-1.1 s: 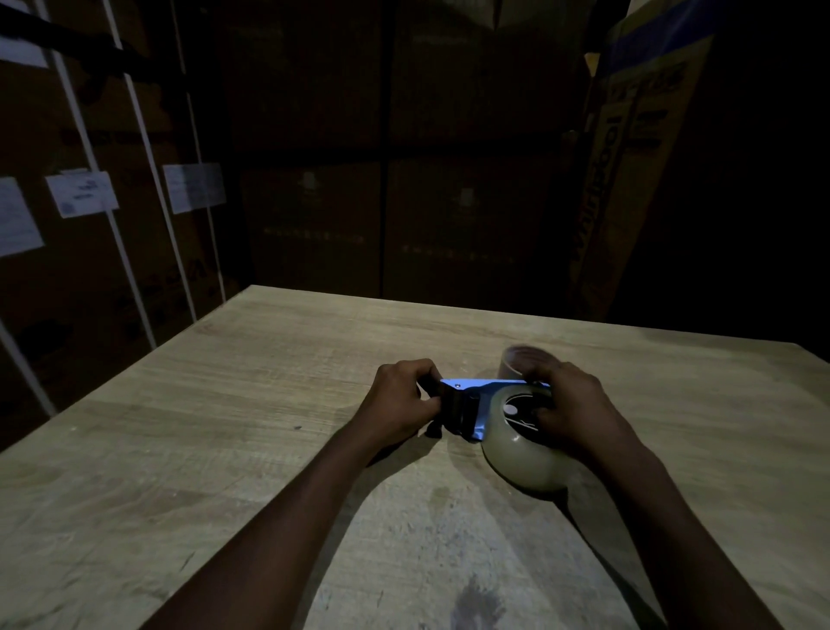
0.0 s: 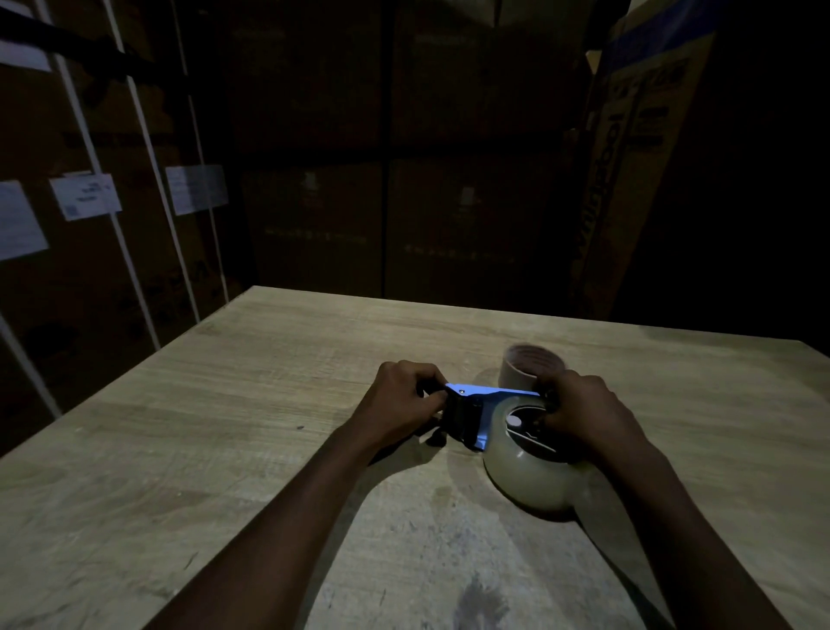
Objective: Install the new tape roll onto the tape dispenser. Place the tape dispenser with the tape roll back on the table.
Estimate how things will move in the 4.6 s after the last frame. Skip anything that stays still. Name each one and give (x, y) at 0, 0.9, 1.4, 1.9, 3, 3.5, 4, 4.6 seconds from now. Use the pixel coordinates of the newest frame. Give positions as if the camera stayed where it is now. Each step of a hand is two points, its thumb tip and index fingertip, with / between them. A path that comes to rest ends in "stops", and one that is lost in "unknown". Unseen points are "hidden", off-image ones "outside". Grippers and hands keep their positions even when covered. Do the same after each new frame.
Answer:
blue tape dispenser: (490, 409) (490, 410) (488, 408) (476, 365) (475, 357) (488, 343) (499, 335) (506, 334)
clear tape roll: (532, 457) (530, 456) (532, 459) (491, 421) (460, 412) hidden hidden (473, 366)
left hand: (442, 393)/(452, 393) (443, 411)/(452, 400) (443, 410)/(452, 399) (448, 340)/(442, 341) (401, 320)/(418, 318) (401, 333)/(423, 336) (405, 340)/(428, 345) (415, 343)/(433, 350)
right hand: (520, 421)/(528, 389) (522, 421)/(525, 388) (525, 421)/(526, 394) (505, 387)/(508, 371) (473, 363)/(464, 373) (474, 367)/(501, 352) (484, 359)/(507, 351) (491, 357)/(504, 343)

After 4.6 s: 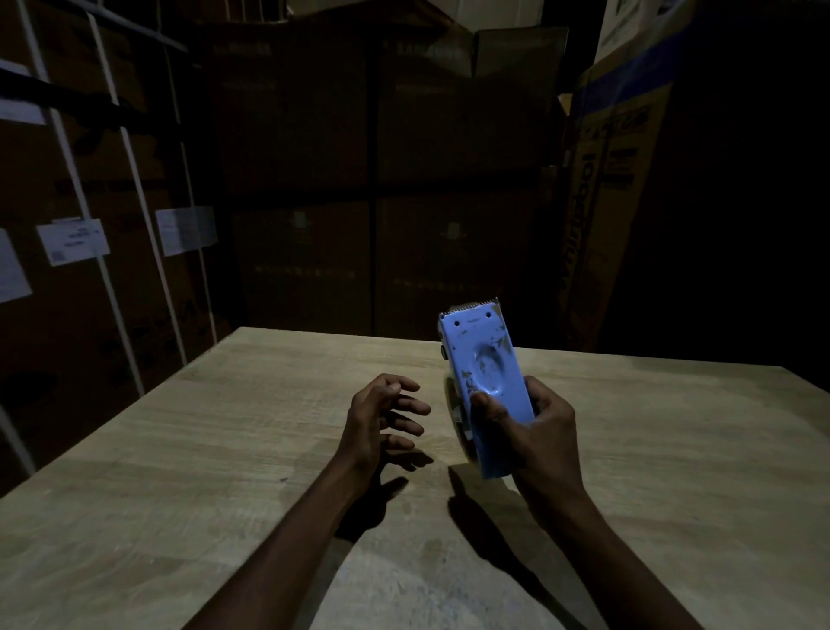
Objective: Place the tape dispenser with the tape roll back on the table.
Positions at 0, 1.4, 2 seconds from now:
blue tape dispenser: (489, 379) (479, 389) (445, 459)
left hand: (400, 388)/(420, 393) (380, 380)/(406, 391) (366, 388)/(379, 401)
right hand: (475, 404)/(488, 387) (464, 422)/(496, 400) (442, 500)/(470, 466)

